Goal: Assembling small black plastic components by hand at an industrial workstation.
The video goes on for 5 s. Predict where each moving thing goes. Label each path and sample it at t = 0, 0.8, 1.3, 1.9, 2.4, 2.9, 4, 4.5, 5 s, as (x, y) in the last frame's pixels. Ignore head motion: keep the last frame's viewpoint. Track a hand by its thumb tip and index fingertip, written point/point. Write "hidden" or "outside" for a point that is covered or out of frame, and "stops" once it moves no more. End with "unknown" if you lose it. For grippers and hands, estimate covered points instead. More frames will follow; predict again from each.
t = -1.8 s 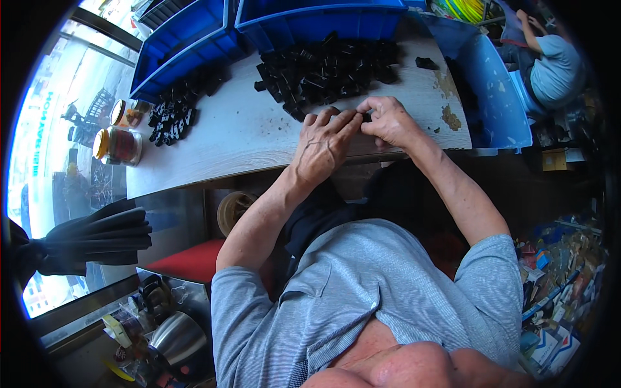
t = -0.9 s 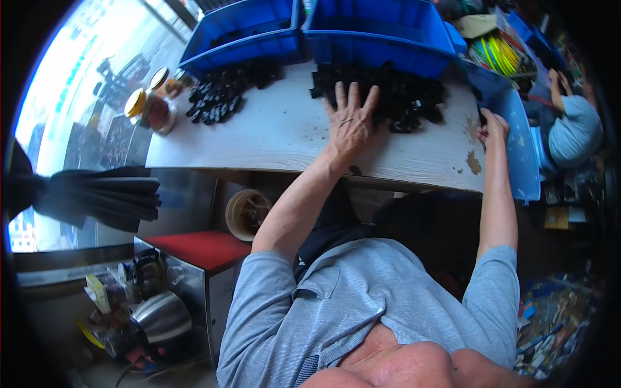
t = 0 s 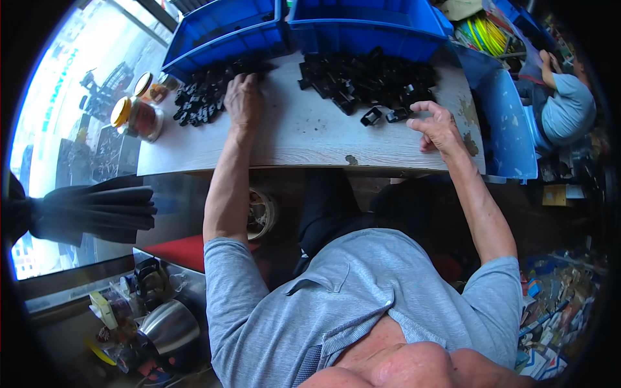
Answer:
black plastic housing: (398, 114) (397, 117) (397, 117) (398, 115) (401, 113) (391, 114) (376, 131) (368, 129) hidden
small black plastic insert: hidden (265, 85) (269, 83) (268, 91) (271, 89) (298, 96) (372, 131) hidden hidden
left hand: (256, 83)/(258, 75) (251, 84)/(249, 84) (269, 92)/(272, 87) (280, 106)/(278, 99) (273, 104)/(270, 98) (299, 107)/(294, 94) (354, 152)/(370, 127) (310, 122)/(312, 105) (240, 101)/(240, 90)
right hand: (410, 121)/(412, 108) (402, 121)/(406, 115) (404, 121)/(407, 118) (403, 120)/(405, 118) (406, 117)/(408, 118) (397, 122)/(397, 118) (372, 141)/(363, 124) (372, 138)/(372, 124) (447, 107)/(450, 103)

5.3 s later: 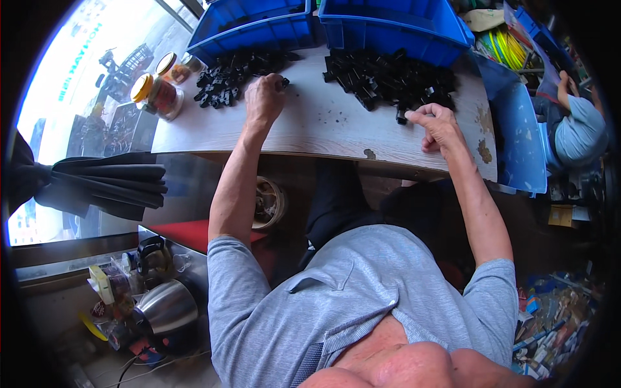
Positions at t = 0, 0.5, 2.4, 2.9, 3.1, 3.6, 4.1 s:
black plastic housing: (402, 116) (397, 110) (393, 127) (463, 104) hidden hidden hidden
small black plastic insert: (282, 83) (286, 92) (390, 128) hidden hidden hidden hidden
small black plastic insert: hidden hidden hidden (237, 107) (244, 104) (285, 103) (359, 106)
left hand: (277, 85)/(280, 79) (277, 95)/(290, 83) (369, 133)/(382, 116) (230, 116)/(233, 100) (242, 115)/(245, 101) (278, 112)/(282, 97) (358, 114)/(358, 102)
right hand: (409, 112)/(418, 115) (398, 116)/(407, 114) (395, 134)/(394, 124) (462, 110)/(464, 108) (476, 107)/(479, 108) (403, 107)/(411, 100) (410, 110)/(415, 113)

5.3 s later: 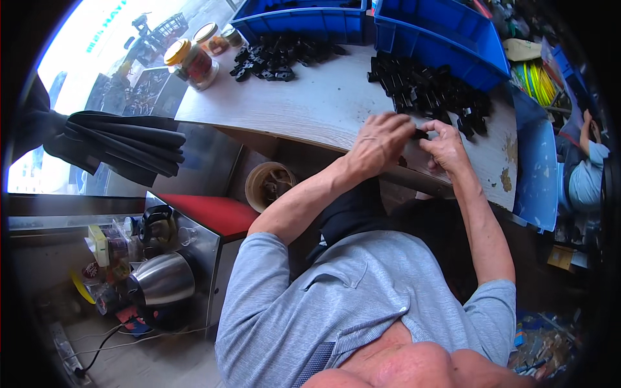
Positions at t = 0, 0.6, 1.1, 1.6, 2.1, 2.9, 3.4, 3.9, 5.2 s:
black plastic housing: hidden (462, 126) (461, 123) (451, 128) (440, 130) (446, 133) (459, 133) hidden hidden
small black plastic insert: hidden (301, 80) (327, 89) (362, 109) (425, 120) hidden hidden hidden hidden
small black plastic insert: hidden hidden (277, 80) (277, 80) (277, 80) (277, 80) (282, 77) (287, 75) (334, 97)
left hand: (395, 138)/(411, 121) (292, 81)/(290, 71) (326, 96)/(319, 92) (359, 118)/(357, 110) (422, 128)/(426, 115) (429, 140)/(442, 129) (296, 79)/(290, 67) (280, 77)/(275, 80) (324, 102)/(329, 89)
right hand: (420, 142)/(421, 131) (499, 140)/(501, 140) (461, 129)/(465, 132) (458, 131)/(461, 135) (446, 135)/(451, 127) (443, 142)/(443, 129) (462, 142)/(465, 137) (489, 131)/(494, 130) (471, 129)/(474, 128)

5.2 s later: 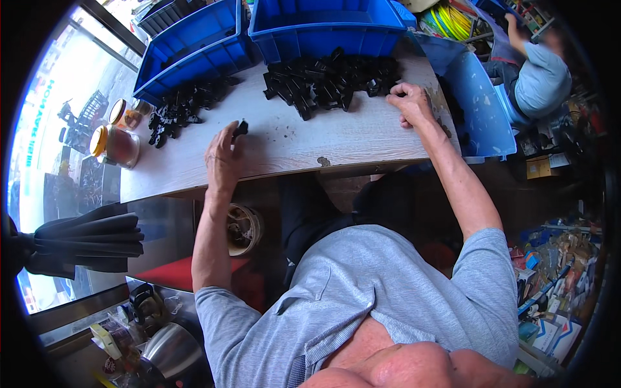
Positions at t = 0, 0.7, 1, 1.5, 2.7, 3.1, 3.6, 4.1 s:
small black plastic insert: (241, 129) (367, 124) (372, 124) hidden hidden hidden hidden hidden
black plastic housing: (399, 93) (378, 125) (380, 124) (382, 125) hidden hidden hidden hidden
black plastic housing: hidden (396, 91) (396, 91) (396, 91) (397, 88) (403, 93) (346, 117) (350, 126)
small black plastic insert: hidden hidden hidden hidden (231, 107) (228, 109) (338, 108) hidden
left hand: (237, 136)/(236, 122) (358, 129)/(366, 117) (361, 131)/(371, 118) (368, 144)/(377, 124) (225, 113)/(225, 101) (228, 112)/(223, 106) (330, 119)/(331, 104) (338, 144)/(349, 123)
right hand: (388, 97)/(391, 95) (377, 132)/(377, 128) (382, 130)/(379, 119) (382, 134)/(376, 125) (400, 94)/(405, 93) (407, 97)/(410, 102) (348, 123)/(349, 118) (350, 136)/(342, 126)

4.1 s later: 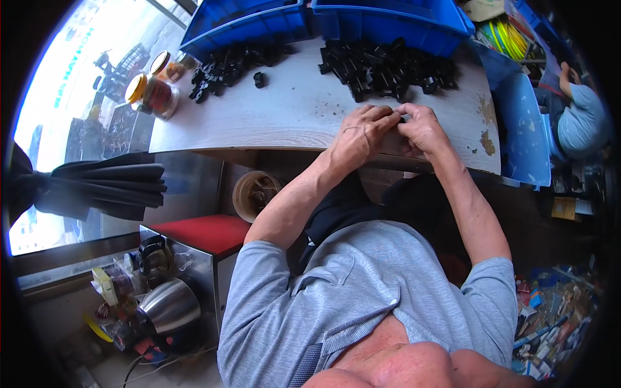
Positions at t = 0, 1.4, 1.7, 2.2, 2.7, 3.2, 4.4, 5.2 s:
small black plastic insert: (260, 80) (277, 70) (286, 74) (299, 93) (298, 96) (306, 101) hidden hidden
black plastic housing: hidden (457, 85) (450, 87) (444, 102) (442, 101) (441, 109) (436, 122) (496, 101)
left hand: (385, 133)/(400, 114) (273, 75)/(273, 64) (280, 80)/(282, 67) (291, 100)/(295, 89) (291, 106)/(293, 93) (299, 110)/(300, 97) (418, 127)/(433, 117) (280, 64)/(276, 57)
right hand: (398, 127)/(392, 116) (449, 91)/(452, 78) (445, 89)/(451, 86) (446, 98)/(448, 105) (445, 100)/(452, 100) (447, 108)/(451, 108) (434, 131)/(430, 120) (492, 105)/(495, 102)

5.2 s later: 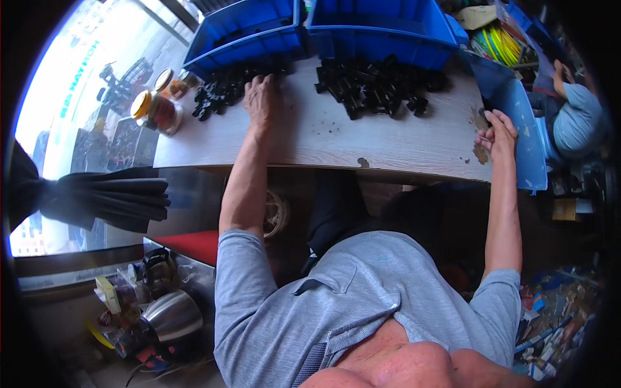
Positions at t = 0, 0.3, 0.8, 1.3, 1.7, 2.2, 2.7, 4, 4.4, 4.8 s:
black plastic housing: (418, 106) (418, 106) (414, 103) (424, 121) (424, 131) (428, 132) (425, 132) hidden hidden hidden
small black plastic insert: hidden (277, 75) (289, 83) (349, 119) (413, 130) hidden hidden hidden hidden hidden
black plastic housing: hidden hidden hidden hidden hidden hidden hidden (445, 87) (432, 97) (437, 98)
small black plastic insert: hidden hidden hidden hidden hidden hidden hidden (306, 80) (298, 88) (296, 94)
left hand: (278, 84)/(274, 76) (276, 88)/(274, 77) (288, 89)/(285, 84) (346, 127)/(346, 116) (399, 134)/(408, 122) (413, 139)/(425, 126) (409, 147)/(418, 134) (299, 82)/(300, 77) (294, 86)/(286, 91) (285, 93)/(299, 81)
right hand: (483, 113)/(487, 110) (444, 112)/(449, 102) (417, 110)/(423, 111) (431, 122)/(435, 114) (423, 137)/(421, 128) (426, 141)/(419, 128) (424, 141)/(418, 129) (437, 91)/(442, 81) (438, 94)/(440, 99) (433, 102)/(441, 96)

